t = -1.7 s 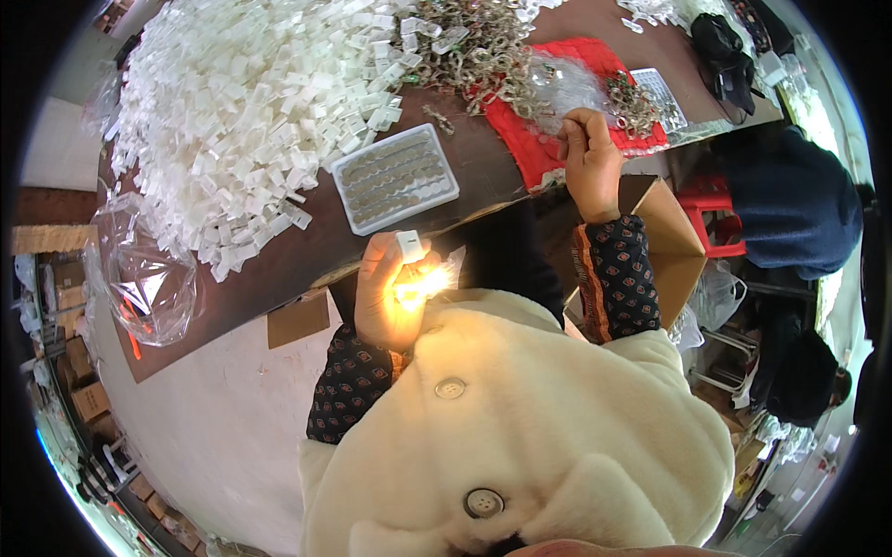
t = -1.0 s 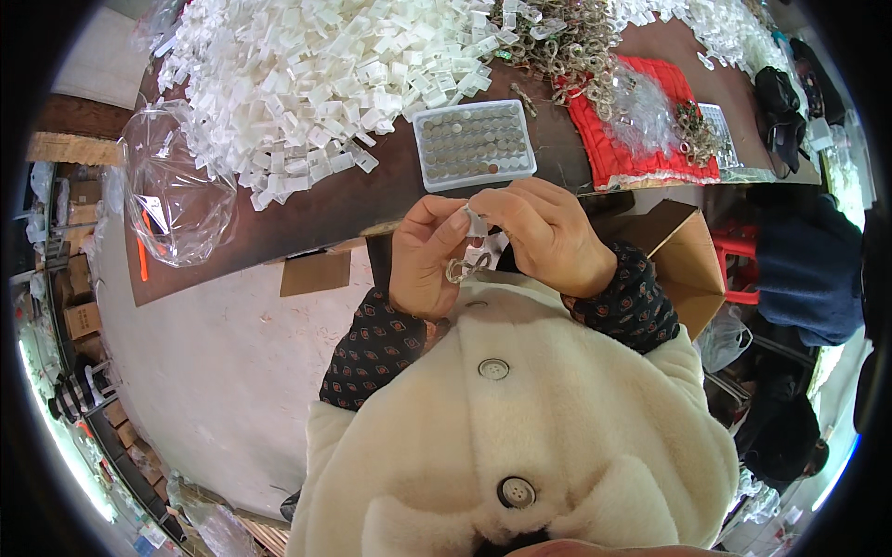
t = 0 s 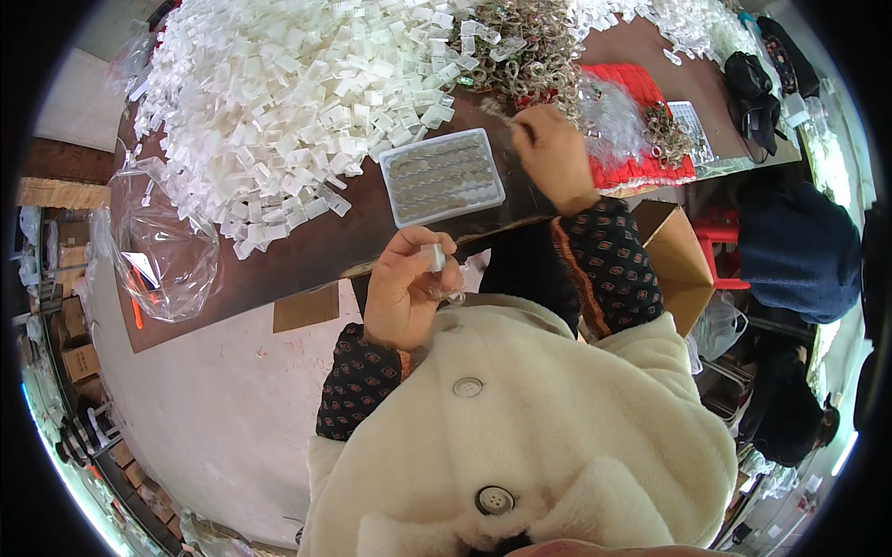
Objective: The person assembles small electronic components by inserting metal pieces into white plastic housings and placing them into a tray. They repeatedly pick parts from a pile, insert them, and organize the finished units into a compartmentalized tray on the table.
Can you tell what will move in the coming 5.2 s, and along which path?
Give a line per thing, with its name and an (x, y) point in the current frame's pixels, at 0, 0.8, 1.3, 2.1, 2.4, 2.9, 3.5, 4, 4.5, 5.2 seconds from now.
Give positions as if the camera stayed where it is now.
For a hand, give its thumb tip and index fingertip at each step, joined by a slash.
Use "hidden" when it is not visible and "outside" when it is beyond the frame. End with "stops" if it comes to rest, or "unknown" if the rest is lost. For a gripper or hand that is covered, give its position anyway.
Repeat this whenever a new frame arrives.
white hinged plastic housing: hidden hidden hidden (356, 230) (375, 245) (366, 238) (355, 243) (363, 244) (359, 234) (390, 232)
coiled LED wire with circuit board: (499, 114) (459, 189) (425, 255) (421, 213) (395, 228) (394, 244) (382, 256) (411, 275) (399, 288) (417, 292)
left hand: (416, 250)/(432, 239) (429, 245)/(428, 226) (411, 257)/(411, 238) (333, 240)/(330, 232) (370, 255)/(356, 235) (385, 255)/(369, 228) (377, 268)/(352, 252) (378, 265)/(357, 258) (361, 262)/(360, 253) (385, 255)/(386, 247)
right hand: (516, 127)/(519, 117) (469, 257)/(454, 222) (441, 262)/(430, 246) (435, 224)/(423, 208) (415, 236)/(402, 220) (418, 246)/(406, 234) (403, 270)/(392, 253) (411, 255)/(419, 246) (402, 270)/(390, 252) (468, 202)/(461, 190)

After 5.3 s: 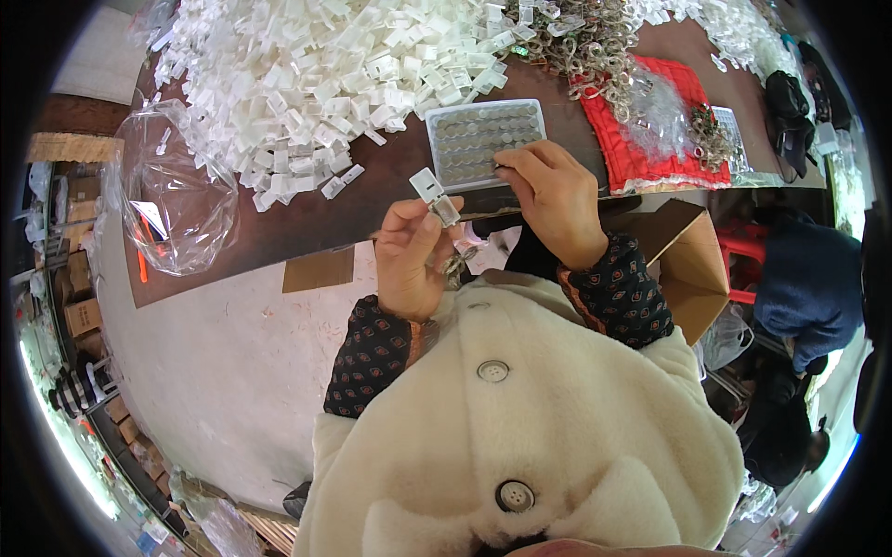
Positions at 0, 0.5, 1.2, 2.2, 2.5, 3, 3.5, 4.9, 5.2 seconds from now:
white hinged plastic housing: (433, 195) (442, 188) (441, 192) (444, 198) (446, 205) (444, 226) (439, 228) (474, 217) (506, 225)
coiled LED wire with circuit board: (456, 262) (459, 266) (455, 264) (452, 278) (447, 287) (452, 289) (456, 289) (475, 279) (499, 289)
left hand: (425, 218)/(426, 209) (434, 217)/(434, 203) (429, 214)/(433, 200) (431, 224)/(434, 207) (430, 227)/(435, 210) (405, 221)/(435, 202) (415, 220)/(451, 207) (450, 213)/(485, 218) (486, 228)/(495, 212)
right hand: (511, 170)/(505, 157) (487, 214)/(460, 200) (507, 174)/(495, 155) (467, 215)/(457, 203) (462, 201)/(451, 179) (460, 242)/(444, 233) (454, 238)/(444, 226) (653, 141)/(655, 135) (587, 188)/(585, 177)

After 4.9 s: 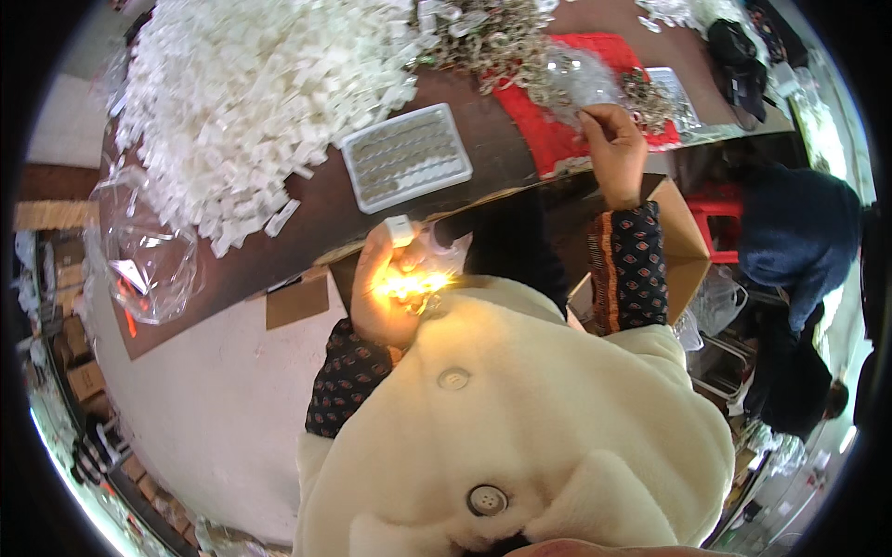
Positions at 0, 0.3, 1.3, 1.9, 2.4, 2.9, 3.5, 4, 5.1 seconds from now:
white hinged plastic housing: (400, 230) (427, 232) (397, 243) (399, 255) hidden hidden hidden hidden hidden
coiled LED wire with circuit board: (411, 288) (430, 295) (418, 299) (423, 299) hidden hidden hidden hidden hidden
white hinged plastic housing: (280, 219) (280, 219) (280, 219) (280, 219) (280, 219) (280, 219) (295, 215) (360, 220) (321, 237)
coiled LED wire with circuit board: hidden hidden hidden (549, 67) (410, 197) (371, 226) (360, 234) (362, 233) (379, 257)
left hand: (376, 229)/(411, 228) (406, 238)/(414, 221) (373, 236)/(395, 225) (383, 236)/(404, 233) (383, 238)/(383, 218) (328, 238)/(318, 225) (296, 232)/(287, 223) (350, 244)/(356, 223) (343, 262)/(322, 253)
right hand: (582, 116)/(583, 109) (502, 178)/(498, 168) (546, 118)/(559, 100) (550, 73)/(551, 61) (423, 193)/(414, 173) (395, 233)/(383, 220) (374, 238)/(362, 227) (378, 238)/(365, 224) (369, 262)/(351, 246)

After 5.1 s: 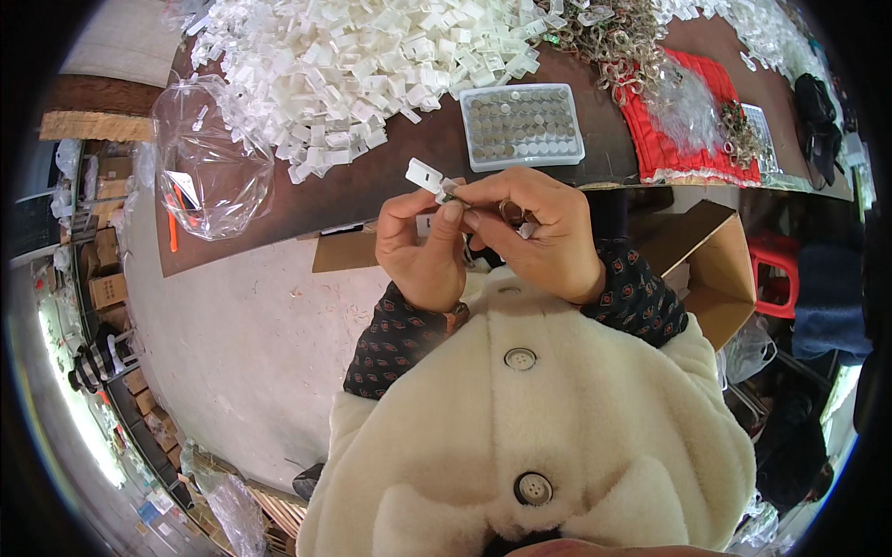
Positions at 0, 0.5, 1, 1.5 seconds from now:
coiled LED wire with circuit board: (488, 216) (499, 205) (477, 217) (474, 245)
left hand: (448, 212)/(427, 198) (453, 220)/(427, 207) (430, 213)/(432, 205) (436, 201)/(444, 194)
right hand: (476, 219)/(464, 197) (485, 218)/(487, 206) (469, 221)/(483, 205) (482, 226)/(473, 204)

